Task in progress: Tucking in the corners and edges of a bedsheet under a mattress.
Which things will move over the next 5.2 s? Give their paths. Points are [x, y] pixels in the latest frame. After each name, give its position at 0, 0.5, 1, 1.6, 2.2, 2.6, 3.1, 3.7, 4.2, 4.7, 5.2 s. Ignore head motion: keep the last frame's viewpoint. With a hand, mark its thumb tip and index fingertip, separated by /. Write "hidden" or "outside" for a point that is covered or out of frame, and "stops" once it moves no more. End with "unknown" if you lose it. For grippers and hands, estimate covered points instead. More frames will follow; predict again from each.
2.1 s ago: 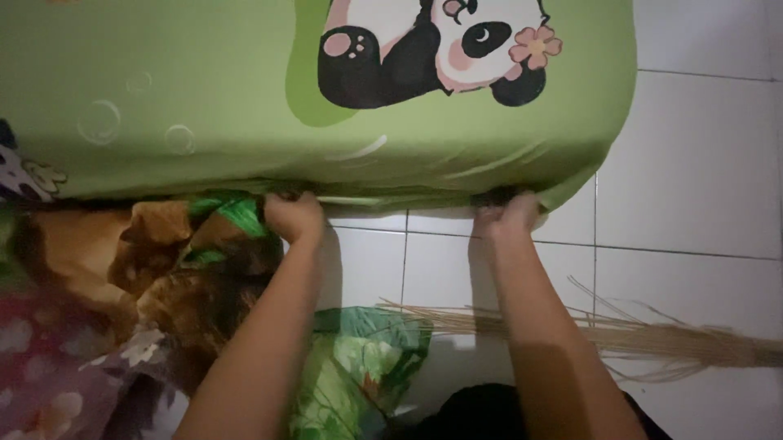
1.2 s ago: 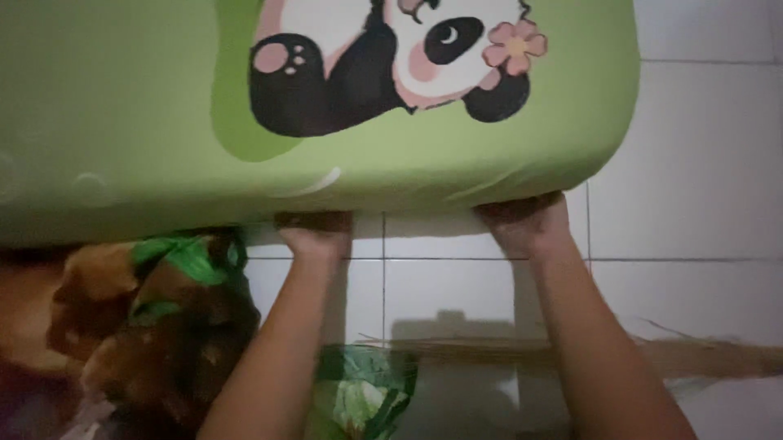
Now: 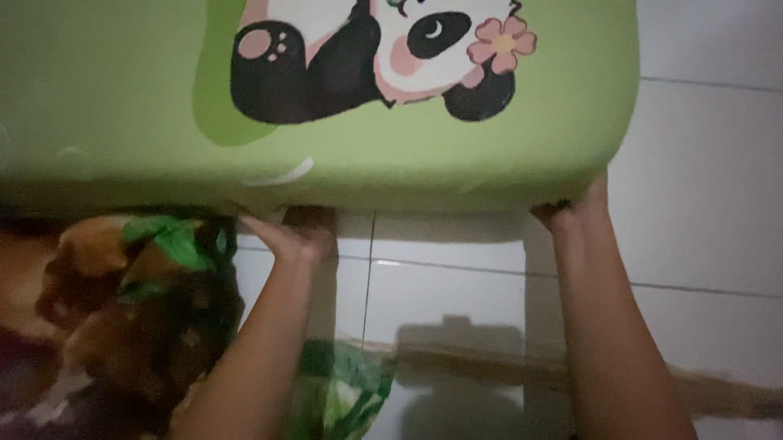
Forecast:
green panda-print bedsheet: [318, 104] [320, 102] [292, 102] [262, 102] [272, 100] [248, 105] [230, 107] [225, 122] [220, 116] [231, 111] [254, 104]
brown and green patterned blanket: [128, 299] [128, 299] [128, 299] [128, 299] [128, 299] [128, 299] [128, 299] [128, 299] [71, 266] [97, 271] [97, 271]
left hand: [230, 195]/[289, 175] [242, 191]/[269, 195] [119, 205]/[159, 215] [90, 186]/[183, 170] [212, 200]/[231, 199] [201, 216]/[212, 212] [186, 212]/[199, 205] [193, 230]/[204, 218] [201, 202]/[198, 205] [146, 186]/[206, 180] [129, 194]/[182, 147]
right hand: [578, 123]/[540, 119] [606, 122]/[561, 115] [582, 204]/[560, 205] [380, 196]/[376, 191] [372, 201]/[365, 200] [285, 201]/[274, 200] [271, 194]/[272, 190] [242, 223]/[251, 230] [284, 190]/[280, 186] [297, 188]/[294, 178] [277, 186]/[281, 181]

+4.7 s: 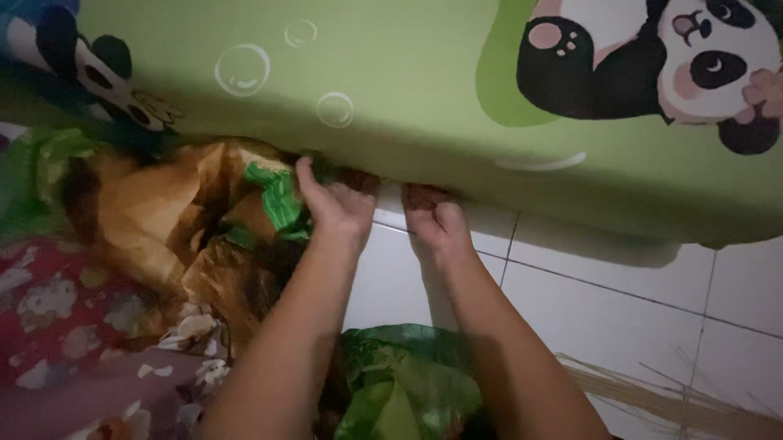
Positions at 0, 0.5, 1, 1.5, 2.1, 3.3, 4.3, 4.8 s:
green panda-print bedsheet: [404, 98] [436, 96] [468, 101] [470, 105] [495, 114] [478, 111] [426, 90] outside
brown and green patterned blanket: [190, 226] [190, 226] [190, 226] [190, 226] [190, 226] [190, 226] [179, 235] [123, 247]
left hand: [311, 153]/[347, 159] [299, 158]/[347, 121] [351, 167]/[361, 169] [407, 188]/[417, 200] [387, 177]/[415, 175] [298, 150]/[315, 181] [220, 137]/[232, 184] outside
right hand: [437, 186]/[434, 175] [426, 180]/[427, 176] [553, 199]/[541, 190] [645, 247]/[640, 252] [725, 214]/[704, 217] [589, 205]/[569, 221] [467, 205]/[462, 210] unknown

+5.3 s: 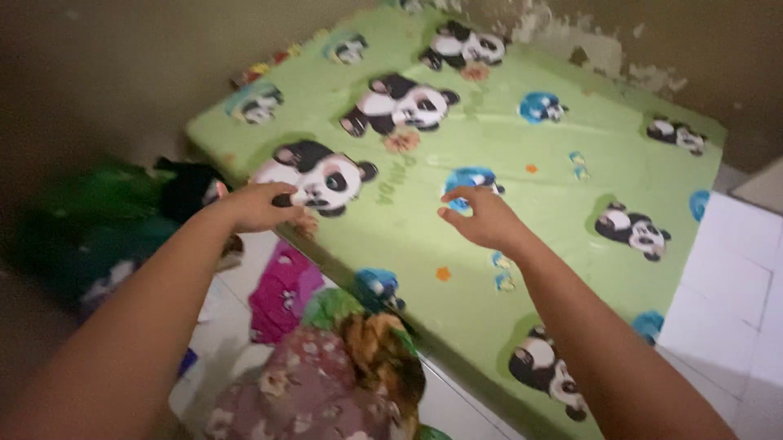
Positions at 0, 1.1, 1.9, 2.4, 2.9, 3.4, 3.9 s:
left hand: [307, 220]/[292, 193] outside outside outside outside outside [201, 7]/outside
right hand: [439, 214]/[442, 202] outside outside outside outside outside [255, 43]/[275, 27]

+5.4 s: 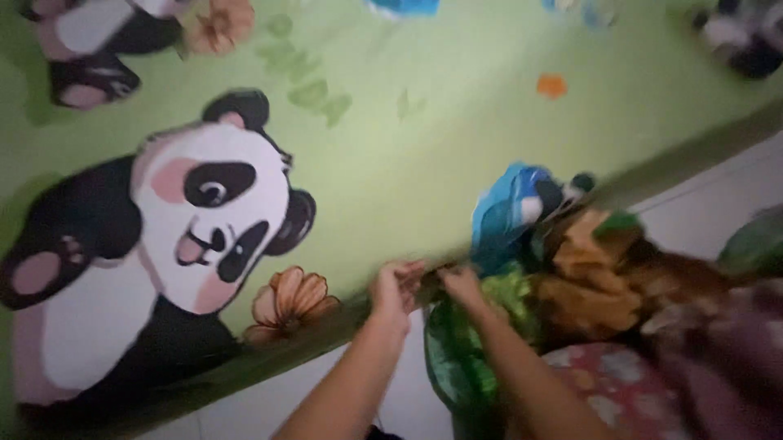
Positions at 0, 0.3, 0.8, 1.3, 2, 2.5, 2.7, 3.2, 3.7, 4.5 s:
green panda-print bedsheet: [343, 159] [342, 206] [302, 235] [316, 226] [336, 201] [361, 195] [360, 198] [350, 194] [357, 207] [281, 222]
brown and green patterned blanket: [599, 281] [599, 281] [599, 281] [599, 281] [588, 264] [651, 291] [597, 284] stops
left hand: [418, 277]/[424, 279] [362, 305]/[367, 298] [306, 328]/[331, 300] [320, 328]/[344, 299] [423, 271]/[432, 273] [479, 241]/[486, 241] [479, 241]/[481, 242] [457, 246]/[458, 245] [469, 259]/[478, 253] [109, 410]/[142, 403]
right hand: [437, 276]/[440, 278] [435, 275]/[421, 273] [432, 271]/[397, 273] [445, 269]/[408, 260] [521, 272]/[520, 263] [593, 258]/[610, 246] [550, 229]/[537, 233] [549, 220]/[524, 209] [515, 236]/[520, 231] [330, 308]/[320, 312]

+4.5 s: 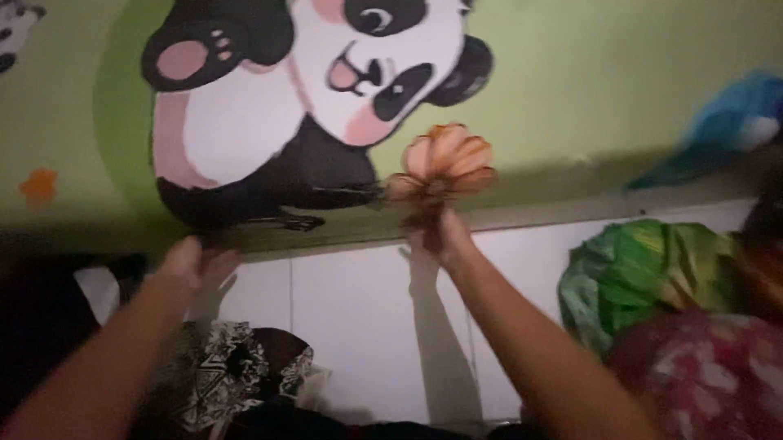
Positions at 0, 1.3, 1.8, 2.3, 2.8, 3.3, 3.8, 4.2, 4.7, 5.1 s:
green panda-print bedsheet: [379, 116] [259, 152] [233, 164] [212, 158] [209, 164] [244, 146] [370, 114] [434, 106] [460, 123] [454, 126]
left hand: [208, 234]/[233, 240] [171, 227]/[203, 217] [83, 246]/[113, 236] [40, 259]/[76, 228] outside/[33, 256] [109, 223]/[142, 214] [370, 222]/[381, 230] [398, 206]/[408, 219] [469, 160]/[477, 196] [444, 187]/[449, 222]
right hand: [432, 205]/[418, 207] [407, 207]/[371, 211] [271, 276]/[276, 264] [218, 276]/[236, 278] [211, 281]/[232, 265] [279, 257]/[293, 245] [521, 176]/[511, 177] [514, 187]/[504, 190] [514, 184]/[512, 197] [518, 198]/[529, 215]

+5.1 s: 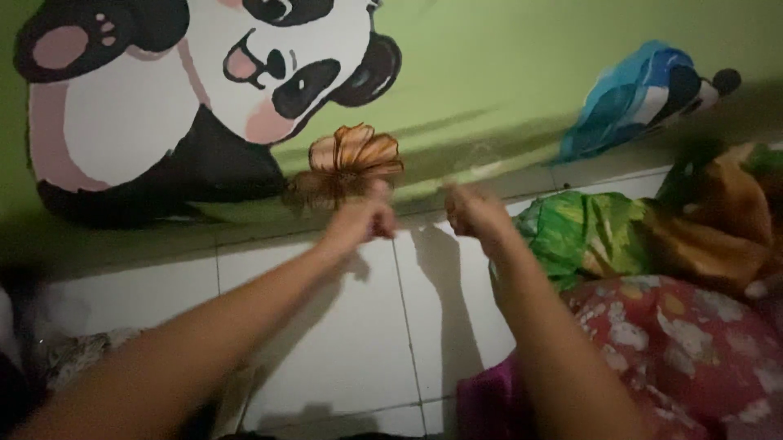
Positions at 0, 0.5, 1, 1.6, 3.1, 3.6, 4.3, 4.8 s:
green panda-print bedsheet: [373, 116] [332, 124] [311, 85] [346, 107] [312, 103] [259, 98] [257, 106] [225, 115]
left hand: [366, 180]/[374, 217] [182, 172]/[206, 212] [185, 180]/[204, 227] [219, 176]/[230, 196] [291, 198]/[277, 211] [212, 221]/[215, 236] [198, 247]/[197, 259] [118, 203]/[136, 197]
right hand: [447, 189]/[458, 206] [417, 139]/[406, 169] [418, 166]/[424, 198] [526, 136]/[527, 151] [406, 180]/[398, 177] [379, 192]/[381, 202] [345, 204]/[345, 212] [304, 195]/[299, 190]

